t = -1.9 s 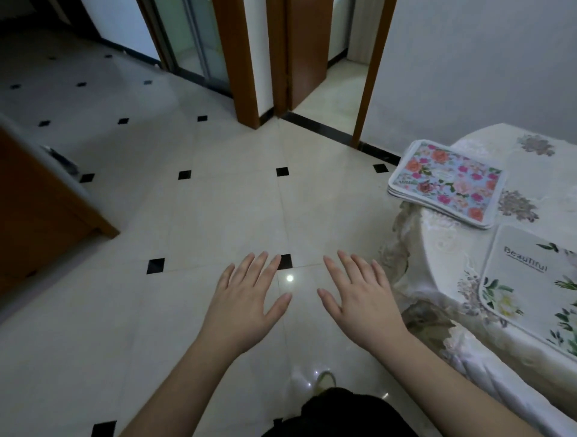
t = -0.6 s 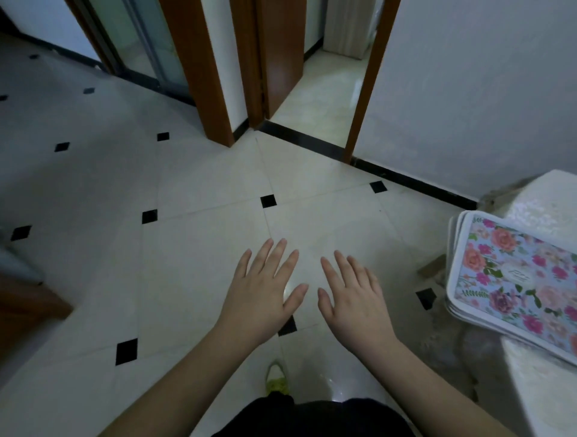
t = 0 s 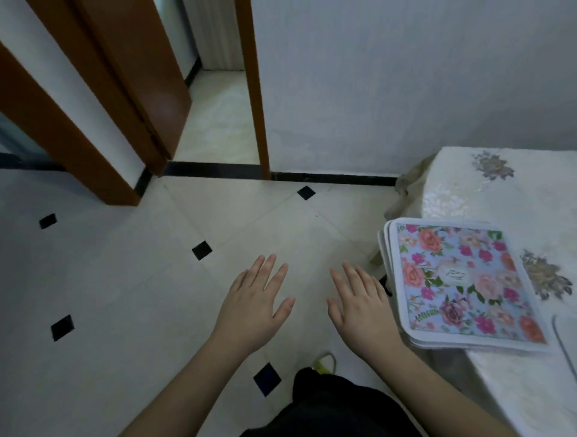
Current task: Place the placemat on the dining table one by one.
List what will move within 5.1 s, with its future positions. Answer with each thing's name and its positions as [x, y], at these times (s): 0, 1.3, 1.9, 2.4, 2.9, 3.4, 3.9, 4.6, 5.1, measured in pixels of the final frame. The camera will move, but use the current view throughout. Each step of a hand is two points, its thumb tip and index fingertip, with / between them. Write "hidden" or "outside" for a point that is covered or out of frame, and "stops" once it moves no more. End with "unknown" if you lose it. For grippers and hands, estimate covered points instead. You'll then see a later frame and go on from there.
blue placemat with pink roses: [458, 279] [458, 279] [458, 279] [457, 274] [460, 268] [471, 266] [464, 249] [404, 235] [364, 144]
left hand: [292, 295]/[285, 262] [438, 251]/[468, 244] [426, 255]/[462, 244] [439, 245]/[462, 238] [452, 225]/[477, 210] [451, 217]/[476, 210] [456, 199]/[480, 191] [387, 181]/[406, 166] [342, 110]/[351, 97]
right hand: [333, 299]/[337, 277] [459, 281]/[490, 284] [443, 302]/[491, 321] [462, 294]/[496, 320] [485, 311]/[505, 321] [502, 315]/[548, 344] [479, 301]/[535, 311] [426, 290]/[477, 298] [393, 173]/[426, 162]

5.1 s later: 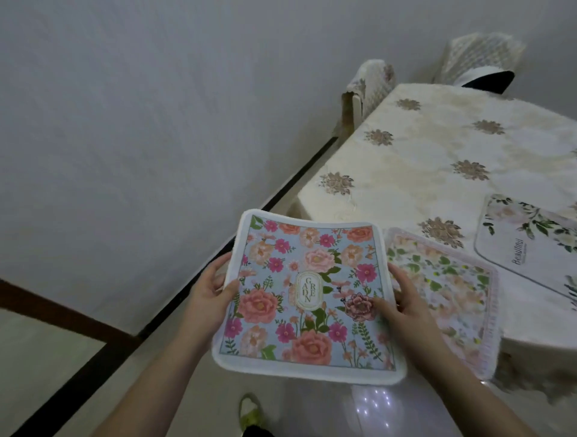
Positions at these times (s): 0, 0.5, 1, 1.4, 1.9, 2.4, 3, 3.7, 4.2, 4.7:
blue placemat with pink roses: [308, 291] [191, 234] [216, 185] [239, 147] [268, 121] [312, 124] [357, 145] [366, 168] [365, 175] [367, 170]
left hand: [246, 279]/[237, 256] [132, 231]/[124, 212] [171, 180]/[166, 166] [201, 135]/[199, 125] [245, 107]/[246, 100] [302, 105]/[310, 98] [363, 126]/[374, 122] [384, 152]/[393, 153] [382, 155]/[391, 159] [394, 163]/[401, 168]
right hand: [370, 297]/[382, 262] [244, 232]/[246, 203] [257, 184]/[260, 161] [274, 151]/[282, 132] [294, 131]/[308, 119] [329, 146]/[347, 145] [356, 171]/[371, 175] [353, 187]/[361, 197] [349, 195]/[359, 205] [382, 184]/[392, 195]

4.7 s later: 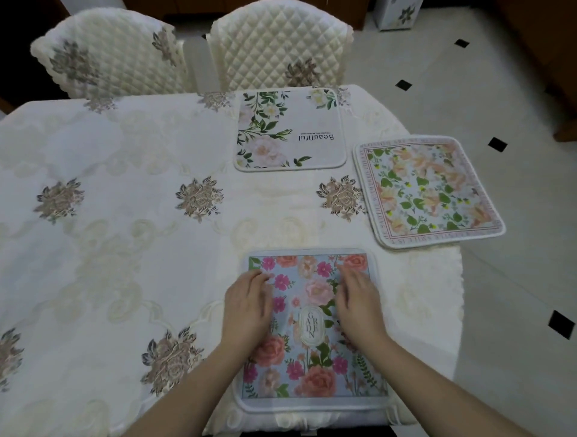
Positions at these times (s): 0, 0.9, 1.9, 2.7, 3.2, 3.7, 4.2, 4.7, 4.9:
left hand: [267, 290]/[266, 277] [253, 274]/[244, 247] [236, 335]/[231, 304] [253, 381]/[251, 342] [274, 353]/[268, 338] [411, 394]/[399, 347] outside outside outside
right hand: [340, 283]/[339, 263] [358, 275]/[365, 247] [363, 328]/[369, 301] [353, 364]/[364, 328] [353, 379]/[359, 342] outside/[481, 406] outside outside outside

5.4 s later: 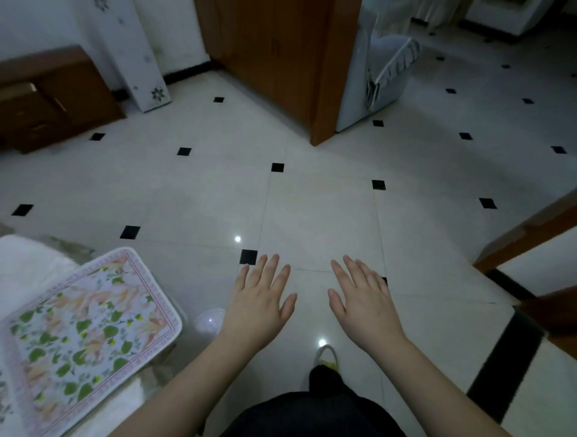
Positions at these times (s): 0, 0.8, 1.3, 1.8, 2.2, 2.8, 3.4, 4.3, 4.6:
pink-bordered placemat with lilies and green leaves: [79, 341] [79, 341] [79, 341] [79, 341] [79, 341] [79, 341] [97, 322] [79, 312] [55, 316]
left hand: [291, 293]/[280, 271] [183, 238]/[167, 240] [81, 305]/[57, 311] [39, 341]/outside [71, 338]/[43, 365] [116, 342]/[107, 367] [119, 341]/[94, 373] [89, 367]/[54, 408] [55, 384]/[11, 428]
right hand: [333, 288]/[337, 266] [226, 209]/[222, 202] [120, 245]/[113, 237] [71, 284]/[67, 281] [103, 279]/[68, 284] [72, 288]/[42, 302] [81, 287]/[48, 300] [62, 273]/[20, 279] [37, 270]/outside

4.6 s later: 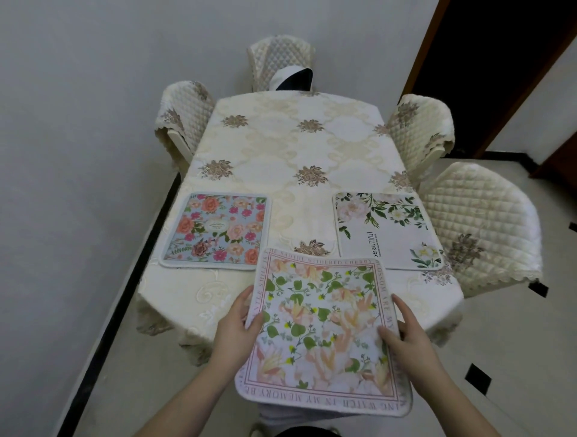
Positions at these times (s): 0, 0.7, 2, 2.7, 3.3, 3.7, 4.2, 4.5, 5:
pink-bordered placemat with lilies and green leaves: [322, 326] [308, 316] outside outside outside outside outside outside [545, 91]
left hand: [264, 312]/[255, 285] [248, 295]/[240, 268] outside outside outside outside outside [543, 107]/[537, 97] [521, 84]/[515, 75]
right hand: [380, 325]/[392, 294] [371, 332]/[392, 297] outside outside outside outside outside outside [562, 97]/[560, 86]

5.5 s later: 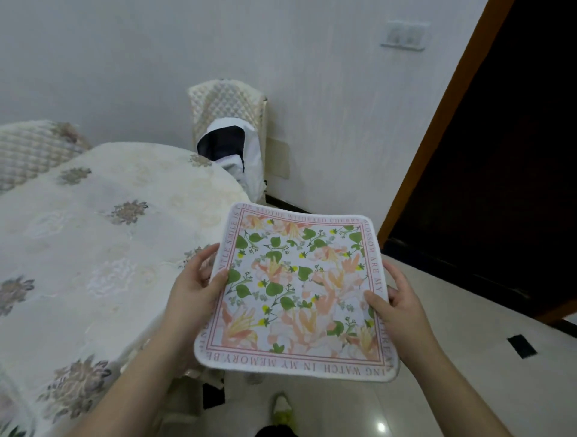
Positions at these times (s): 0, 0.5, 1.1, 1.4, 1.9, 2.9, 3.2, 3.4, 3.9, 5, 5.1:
pink-bordered placemat with lilies and green leaves: [298, 288] [274, 212] [301, 166] [285, 166] [234, 168] [182, 203] [171, 218] [161, 232] [143, 260] [140, 267] [140, 267]
left hand: [228, 269]/[223, 247] [214, 204]/[207, 189] [255, 164]/[245, 154] [243, 165]/[231, 157] [194, 177]/[179, 171] [144, 224]/[138, 227] [129, 243]/[120, 251] [111, 264]/[103, 272] [81, 304]/[77, 305] [172, 245]/[163, 262] [173, 246]/[163, 264]
right hand: [365, 293]/[376, 261] [325, 208]/[330, 185] [335, 156]/[334, 137] [315, 155]/[312, 138] [262, 154]/[255, 142] [206, 184]/[199, 186] [198, 194]/[194, 199] [192, 206]/[190, 211] [176, 229]/[174, 232] [173, 245]/[159, 255] [173, 243]/[159, 254]

